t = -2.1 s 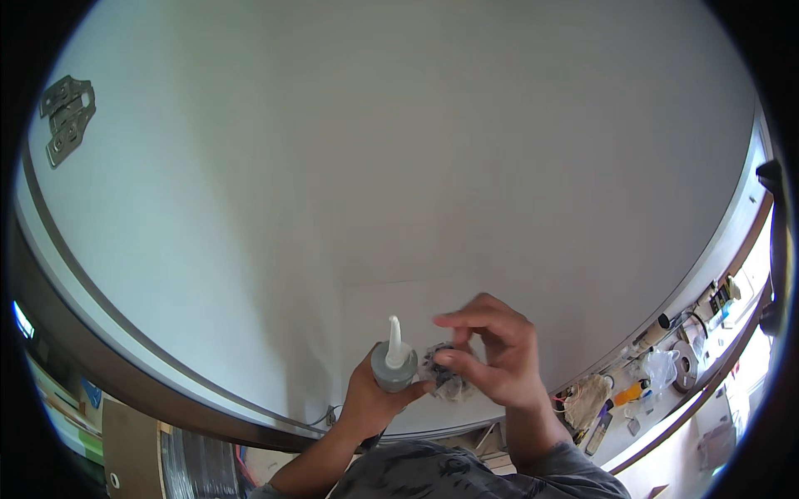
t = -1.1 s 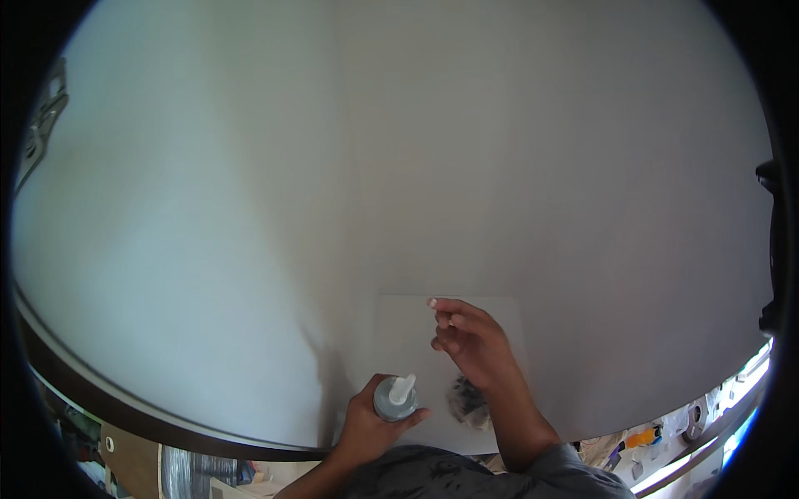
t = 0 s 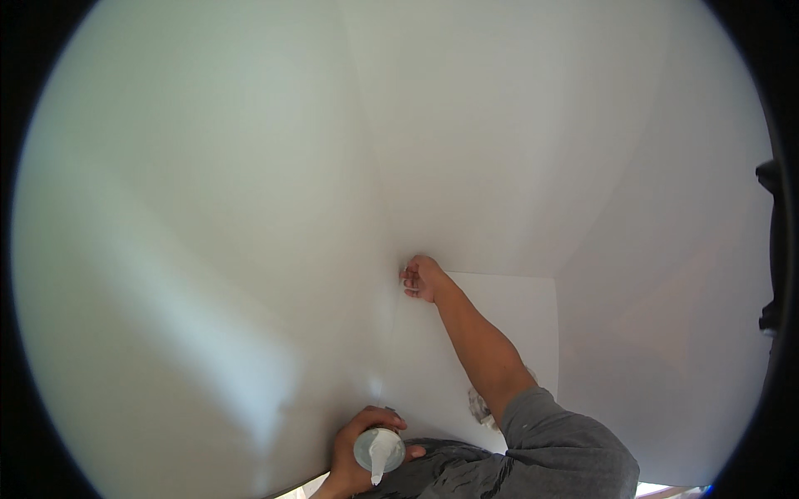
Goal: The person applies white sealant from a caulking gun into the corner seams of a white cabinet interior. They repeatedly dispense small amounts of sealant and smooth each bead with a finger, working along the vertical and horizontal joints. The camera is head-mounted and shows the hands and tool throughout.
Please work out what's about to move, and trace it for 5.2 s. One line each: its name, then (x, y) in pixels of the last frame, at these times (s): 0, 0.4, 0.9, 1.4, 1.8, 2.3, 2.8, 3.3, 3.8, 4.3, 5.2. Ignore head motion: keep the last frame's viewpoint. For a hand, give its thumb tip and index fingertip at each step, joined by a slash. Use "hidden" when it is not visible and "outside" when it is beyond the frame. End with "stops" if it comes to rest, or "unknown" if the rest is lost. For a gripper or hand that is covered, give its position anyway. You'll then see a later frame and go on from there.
right hand: (408, 264)/(408, 268) (406, 263)/(407, 267) (411, 271)/(409, 271) (414, 268)/(409, 266) (418, 286)/(414, 280) (417, 286)/(414, 275) (417, 298)/(413, 284) (430, 286)/(421, 271) (427, 286)/(419, 271) (432, 295)/(419, 281) (443, 288)/(431, 273)

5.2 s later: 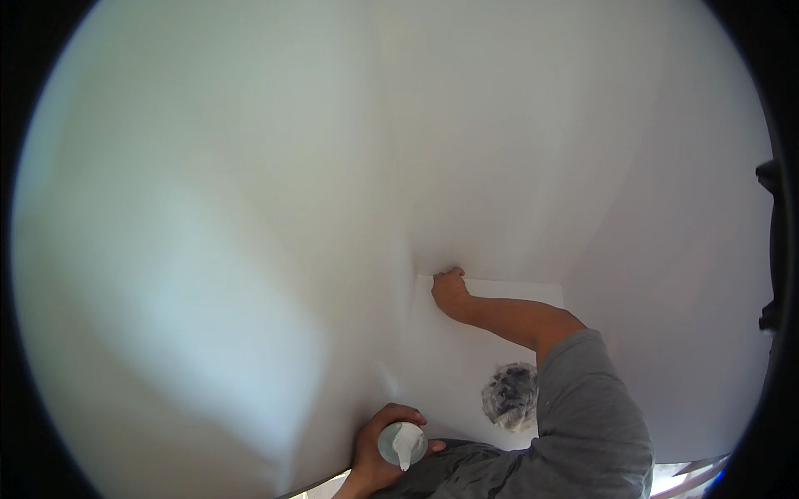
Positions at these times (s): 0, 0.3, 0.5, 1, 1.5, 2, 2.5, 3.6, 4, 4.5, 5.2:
caulking gun with grey sealant cartridge: (402, 444) (401, 443) (397, 444) (395, 442) (385, 436) (378, 426) (390, 432) (584, 432) (557, 354) (542, 351) (524, 385)
crumpled grey and white rag: (511, 397) (511, 397) (511, 397) (511, 397) (511, 397) (532, 404) (544, 403) (521, 398) stops
left hand: (444, 447)/(419, 420) (444, 446)/(416, 419) (442, 448)/(414, 418) (442, 444)/(413, 417) (433, 440)/(400, 415) (425, 431)/(391, 407) (443, 436)/(404, 411) (645, 444)/(630, 362) (626, 424)/(609, 361) (615, 425)/(598, 362) (574, 380)/(541, 351)
right hand: (444, 290)/(432, 276) (437, 290)/(422, 273) (437, 290)/(424, 273) (433, 296)/(421, 273) (431, 326)/(425, 318) (485, 398)/(489, 389) (494, 387)/(504, 384) (542, 448)/(511, 450) (544, 454)/(523, 462) (534, 440)/(521, 454) (523, 438)/(504, 438)

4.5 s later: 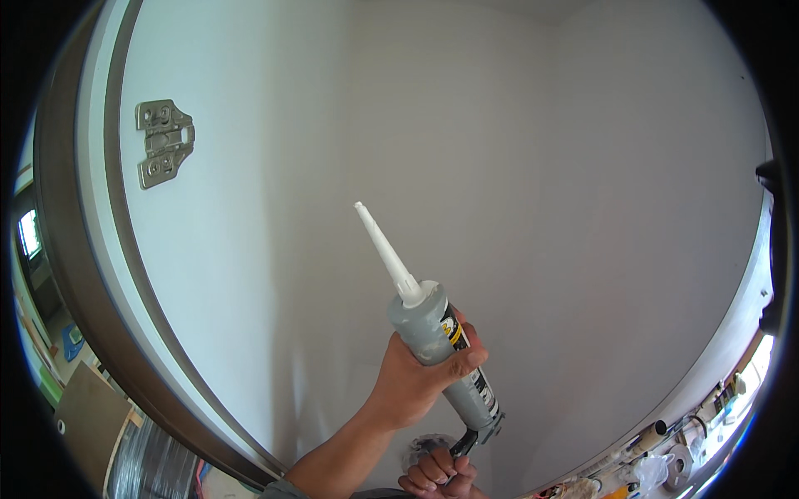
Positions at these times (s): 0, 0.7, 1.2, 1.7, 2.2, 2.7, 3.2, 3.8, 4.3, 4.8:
caulking gun with grey sealant cartridge: (441, 346) (428, 363) (407, 401) (405, 398) (392, 421) stops
left hand: (482, 354)/(461, 319) (464, 359)/(439, 344) (444, 412)/(416, 391) (437, 410)/(410, 392) (419, 428)/(395, 410) (414, 431)/(399, 416) (417, 428)/(401, 412) (414, 428)/(399, 412) (417, 431)/(399, 412) (419, 436)/(402, 415)
right hand: (456, 454)/(448, 471) (450, 464)/(433, 468) (429, 379)/(438, 350) (413, 368)/(414, 348) (562, 156)/(558, 133) (586, 84)/(584, 87) (585, 92)/(587, 94) (565, 109)/(570, 111) (564, 133)/(568, 134) (560, 153)/(564, 151)

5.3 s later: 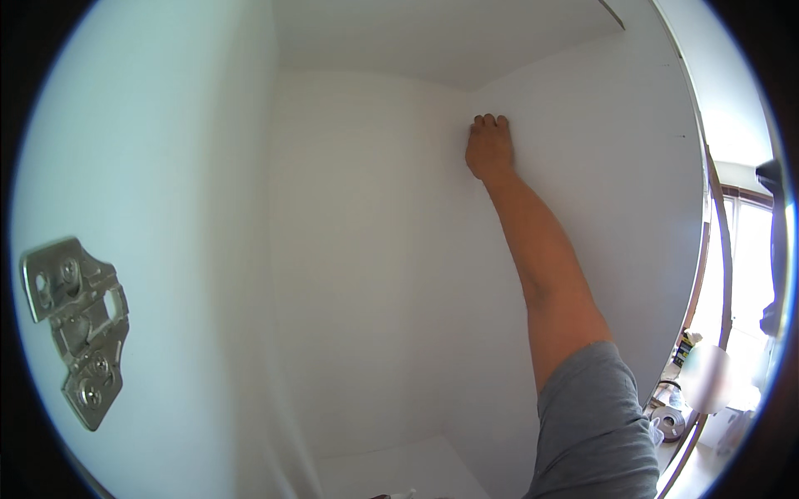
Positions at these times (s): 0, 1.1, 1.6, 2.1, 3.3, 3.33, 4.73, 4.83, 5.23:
caulking gun with grey sealant cartridge: (399, 495) outside outside hidden (471, 454) (477, 454) (460, 442) (461, 443) (458, 456)
left hand: outside/(394, 498) outside outside outside/(384, 498) (538, 463)/(502, 424) (542, 458)/(503, 422) (512, 444)/(482, 417) (512, 444)/(481, 419) (507, 454)/(470, 441)
right hand: (479, 142)/(482, 135) (413, 413)/(418, 401) outside outside outside outside outside outside outside

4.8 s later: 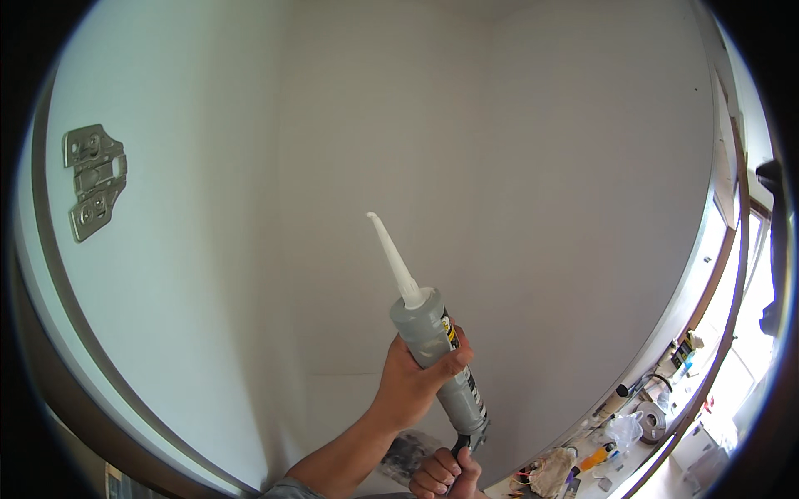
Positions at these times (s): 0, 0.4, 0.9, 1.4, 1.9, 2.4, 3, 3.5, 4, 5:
caulking gun with grey sealant cartridge: (434, 349) (426, 358) (416, 411) (409, 407) (398, 410) (390, 418) (398, 420) (396, 423) (395, 423) (405, 416)
left hand: (469, 352)/(451, 325) (468, 367)/(441, 348) (432, 416)/(402, 395) (423, 415)/(394, 392) (416, 417)/(385, 401) (411, 420)/(383, 405) (417, 426)/(390, 409) (414, 426)/(393, 412) (416, 429)/(388, 410) (422, 426)/(398, 409)
right hand: (460, 452)/(451, 469) (454, 464)/(457, 461) (451, 403)/(458, 368) (450, 397)/(452, 366) (468, 284)/(470, 251) (499, 150)/(505, 122) (495, 164)/(504, 128) (488, 178)/(498, 141) (483, 201)/(489, 178) (503, 103)/(509, 73)

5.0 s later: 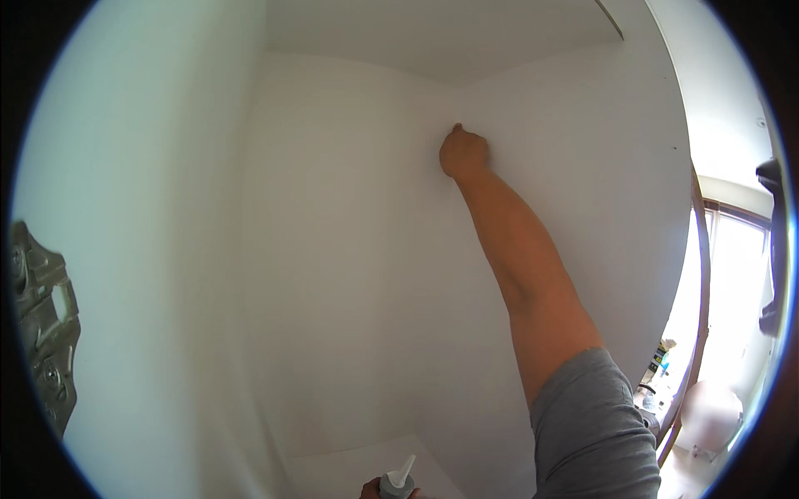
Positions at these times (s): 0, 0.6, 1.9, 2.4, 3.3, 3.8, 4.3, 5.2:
caulking gun with grey sealant cartridge: (396, 485) (392, 493) (368, 448) (371, 488) (370, 495) (363, 489) (438, 457) (445, 436)
left hand: (417, 492)/(386, 479) (408, 495)/(382, 483) (397, 453)/(359, 436) (402, 495)/(359, 478) outside/(362, 485) (400, 490)/(359, 472) (504, 472)/(456, 414) (516, 464)/(479, 418)
right hand: (456, 152)/(461, 121) (452, 181)/(457, 146) (438, 216)/(441, 209) (409, 296)/(412, 303) outside outside outside outside

